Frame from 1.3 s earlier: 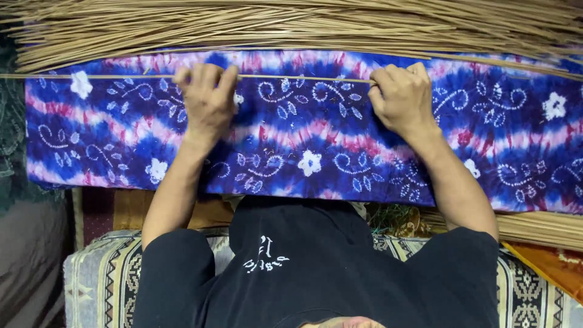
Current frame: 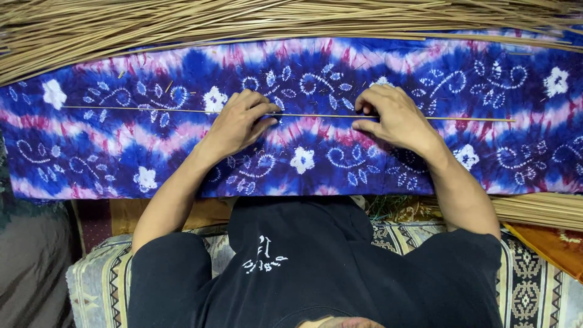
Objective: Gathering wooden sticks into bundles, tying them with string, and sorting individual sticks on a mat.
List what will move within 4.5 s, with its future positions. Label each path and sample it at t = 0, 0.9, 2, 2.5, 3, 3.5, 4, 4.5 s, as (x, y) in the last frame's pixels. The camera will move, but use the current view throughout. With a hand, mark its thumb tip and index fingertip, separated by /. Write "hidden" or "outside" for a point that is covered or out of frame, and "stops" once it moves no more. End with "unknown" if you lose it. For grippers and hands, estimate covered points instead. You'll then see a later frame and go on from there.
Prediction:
thin wooden stick: hidden hidden outside (426, 47) (420, 28) outside outside (274, 78)
left hand: (274, 116)/(275, 109) (257, 31)/(252, 21) (218, 11)/outside (194, 13)/(196, 1) (157, 8)/outside (229, 33)/(249, 14) (286, 28)/outside (255, 79)/(258, 70)
right hand: (356, 123)/(361, 109) (362, 15)/(361, 14) outside (306, 60)/(320, 9) (273, 59)/outside (291, 66)/(310, 33) (314, 71)/(301, 74) (372, 79)/(379, 79)

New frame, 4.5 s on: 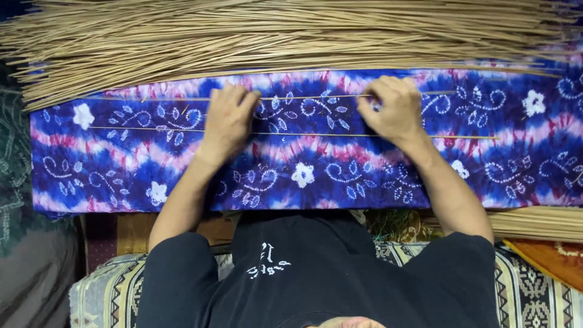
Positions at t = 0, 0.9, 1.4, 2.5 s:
thin wooden stick: (273, 98) (266, 132) stops
left hand: (257, 99)/(260, 92) (279, 118)/(280, 110) (259, 77)/(257, 72) (255, 75)/(252, 69)
right hand: (360, 98)/(367, 98) (350, 121)/(353, 118) (344, 74)/(340, 68) (350, 67)/(344, 66)

